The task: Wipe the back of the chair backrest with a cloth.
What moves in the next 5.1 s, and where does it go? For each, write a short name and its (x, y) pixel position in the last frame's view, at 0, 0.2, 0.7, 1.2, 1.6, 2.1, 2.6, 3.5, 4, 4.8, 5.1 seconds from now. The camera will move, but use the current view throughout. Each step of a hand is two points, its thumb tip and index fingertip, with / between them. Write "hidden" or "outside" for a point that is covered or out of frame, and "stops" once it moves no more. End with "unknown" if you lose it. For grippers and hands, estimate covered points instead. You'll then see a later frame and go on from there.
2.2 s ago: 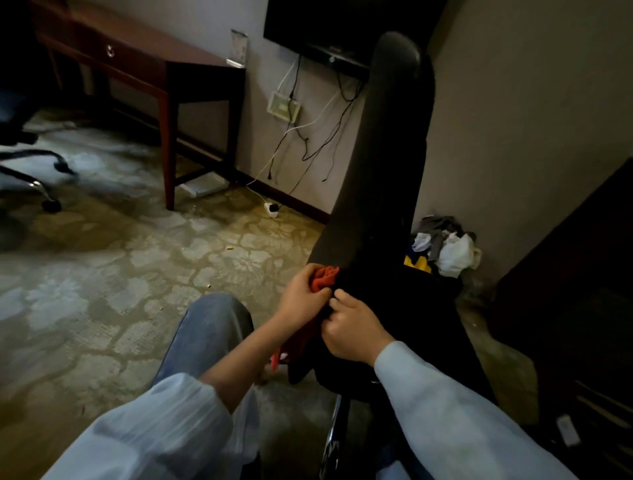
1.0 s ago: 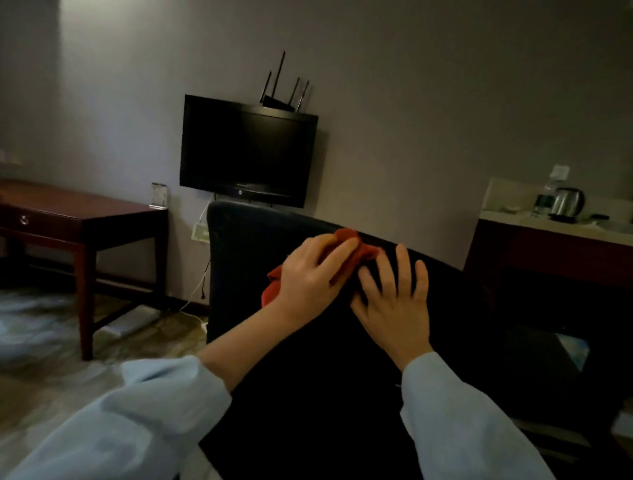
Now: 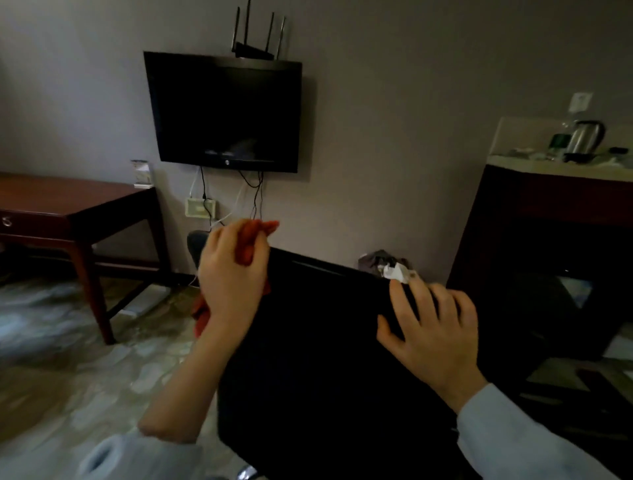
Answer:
red cloth: (245, 252) (251, 255) (324, 283) (451, 344) (343, 311) (428, 342) (367, 329) (299, 294) (181, 253) (191, 260) (249, 284)
black swivel chair: (331, 361) (327, 358) (354, 407) (351, 416) (361, 431) (356, 426) (353, 420) (318, 394) (297, 354) (276, 339) (287, 347)
left hand: (264, 234)/(251, 220) (267, 237)/(248, 225) (336, 271)/(326, 245) (472, 335)/(455, 305) (370, 290)/(360, 267) (422, 342)/(434, 311) (369, 320)/(373, 284) (318, 277)/(317, 251) (184, 238)/(182, 231) (188, 244)/(184, 238) (257, 270)/(243, 258)
right hand: (383, 304)/(394, 278) (373, 305)/(382, 279) (427, 322)/(431, 284) (445, 336)/(445, 308) (439, 376)/(454, 326) (446, 386)/(457, 339) (387, 336)/(388, 279) (314, 285)/(314, 253) (283, 287)/(254, 233) (263, 276)/(230, 228) (262, 275)/(231, 224)

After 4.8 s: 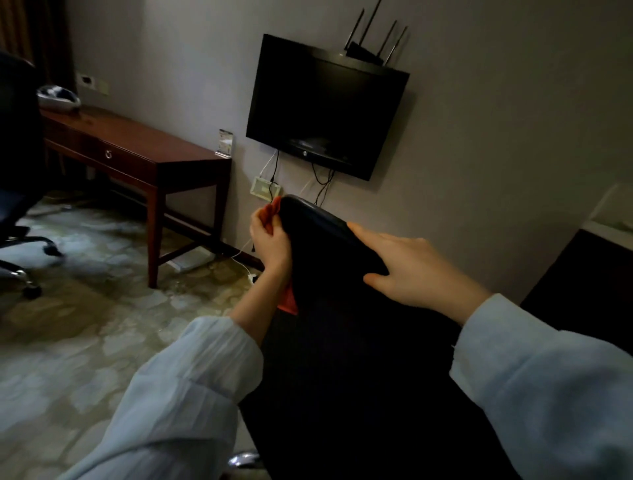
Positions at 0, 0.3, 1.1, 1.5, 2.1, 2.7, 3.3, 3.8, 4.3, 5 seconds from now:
red cloth: (274, 233) (340, 274) (351, 271) (307, 245) (379, 313) (332, 274) (368, 259) (399, 367) (322, 284) (333, 298)
black swivel chair: (356, 341) (363, 354) (376, 366) (397, 384) (384, 371) (384, 377) (410, 409) (377, 397) (371, 391) (363, 395)
left hand: (277, 217)/(273, 210) (352, 263)/(344, 245) (368, 258)/(366, 237) (316, 233)/(311, 219) (397, 309)/(399, 288) (339, 261)/(329, 244) (382, 246)/(377, 225) (418, 357)/(419, 338) (329, 268)/(325, 256) (347, 285)/(337, 268)
right hand: (359, 270)/(341, 210) (357, 269)/(341, 207) (365, 279)/(343, 220) (454, 352)/(432, 265) (396, 307)/(379, 233) (404, 315)/(383, 240) (482, 368)/(476, 301) (418, 324)/(418, 279) (390, 311)/(397, 271) (401, 330)/(410, 293)

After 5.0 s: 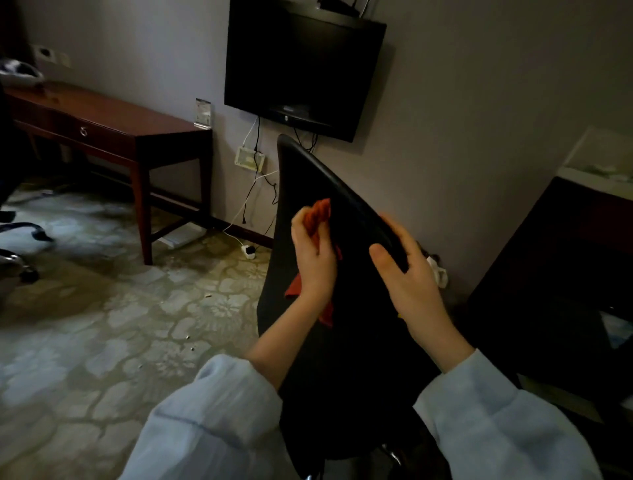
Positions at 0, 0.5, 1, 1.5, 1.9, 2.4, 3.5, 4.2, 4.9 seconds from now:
red cloth: (315, 233) (377, 299) (366, 338) (354, 283) (345, 354) (377, 300) (287, 244) (264, 240) (266, 263)
black swivel chair: (341, 297) (345, 303) (343, 320) (365, 319) (367, 317) (392, 311) (397, 314) (372, 297) (368, 279)
left hand: (327, 220)/(318, 207) (394, 294)/(391, 271) (381, 333)/(378, 311) (358, 264)/(356, 245) (395, 321)/(387, 293) (389, 296)/(387, 275) (295, 238)/(288, 223) (270, 229)/(265, 221) (270, 252)/(268, 245)
right hand: (370, 243)/(377, 213) (411, 263)/(419, 238) (388, 306)/(430, 268) (455, 327)/(494, 282) (385, 319)/(370, 280) (437, 310)/(428, 279) (358, 280)/(339, 247) (338, 254)/(328, 222) (326, 260)/(317, 225)

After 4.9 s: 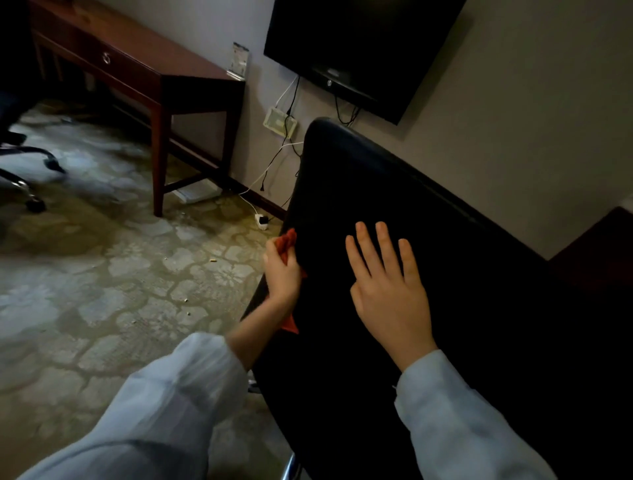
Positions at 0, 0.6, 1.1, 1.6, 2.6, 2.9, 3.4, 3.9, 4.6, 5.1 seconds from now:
red cloth: (285, 257) (287, 258) (323, 256) (373, 301) (365, 289) (322, 285) (412, 348) (344, 309) (379, 332) (339, 382)
black swivel chair: (415, 317) (419, 316) (420, 326) (428, 341) (405, 341) (402, 343) (417, 360) (420, 360) (392, 363) (378, 365)
left hand: (292, 245)/(290, 236) (293, 245)/(290, 236) (329, 244)/(325, 227) (380, 290)/(382, 273) (374, 275)/(373, 259) (328, 263)/(325, 253) (426, 336)/(426, 310) (346, 291)/(339, 278) (388, 312)/(387, 296) (346, 358)/(346, 346)
right hand: (364, 278)/(361, 232) (355, 300)/(353, 255) (390, 324)/(385, 279) (408, 337)/(408, 292) (406, 382)/(417, 328) (405, 377)/(411, 326) (452, 396)/(451, 349) (469, 420)/(461, 377) (412, 383)/(410, 346) (415, 374)/(408, 337)

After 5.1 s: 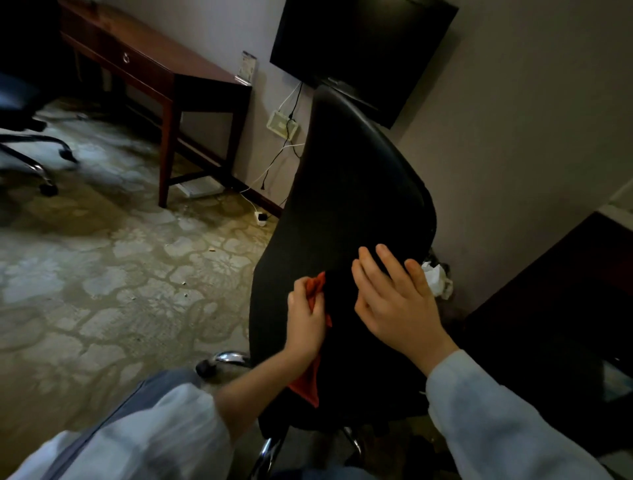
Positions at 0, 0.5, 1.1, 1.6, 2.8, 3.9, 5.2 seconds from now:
red cloth: (313, 307) (314, 266) (371, 292) (409, 203) (317, 339) (307, 250) (269, 254)
black swivel chair: (341, 277) (343, 279) (349, 289) (365, 298) (361, 283) (393, 282) (353, 226)
left hand: (320, 288)/(320, 278) (321, 248)/(320, 237) (384, 274)/(383, 255) (442, 191)/(447, 161) (354, 308)/(357, 285) (312, 245)/(316, 227) (274, 241)/(275, 234)
right hand: (369, 281)/(367, 257) (375, 291)/(371, 263) (398, 295)/(389, 252) (404, 300)/(478, 246) (350, 324)/(346, 301) (352, 304)/(341, 262) (309, 260)/(305, 219)

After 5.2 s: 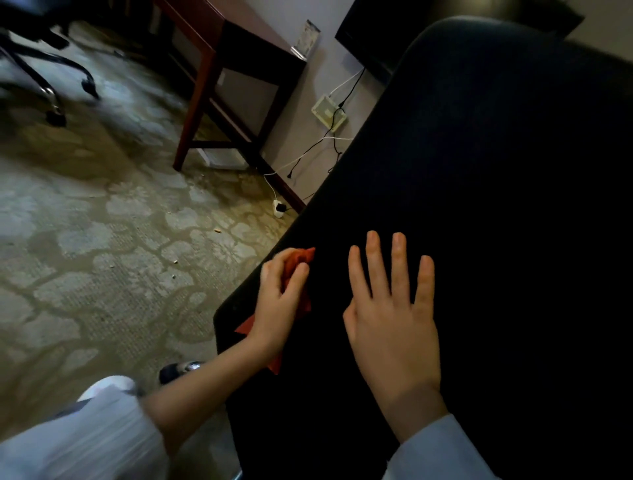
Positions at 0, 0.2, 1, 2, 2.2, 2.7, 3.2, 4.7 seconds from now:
red cloth: (291, 279) (317, 289) (307, 265) (320, 264) (280, 261) (314, 300) (284, 283) (341, 337)
black swivel chair: (445, 277) (438, 281) (419, 270) (429, 278) (423, 278) (427, 271) (432, 283) (445, 303)
left hand: (303, 262)/(307, 250) (326, 288)/(337, 262) (328, 262)/(327, 236) (346, 254)/(342, 230) (288, 242)/(287, 230) (341, 289)/(351, 268) (298, 267)/(297, 258) (373, 335)/(379, 308)
right hand: (353, 308)/(365, 244) (351, 300)/(364, 239) (345, 285)/(356, 237) (374, 346)/(382, 295) (371, 327)/(378, 279) (358, 309)/(374, 258) (359, 347)/(386, 278) (392, 405)/(404, 340)

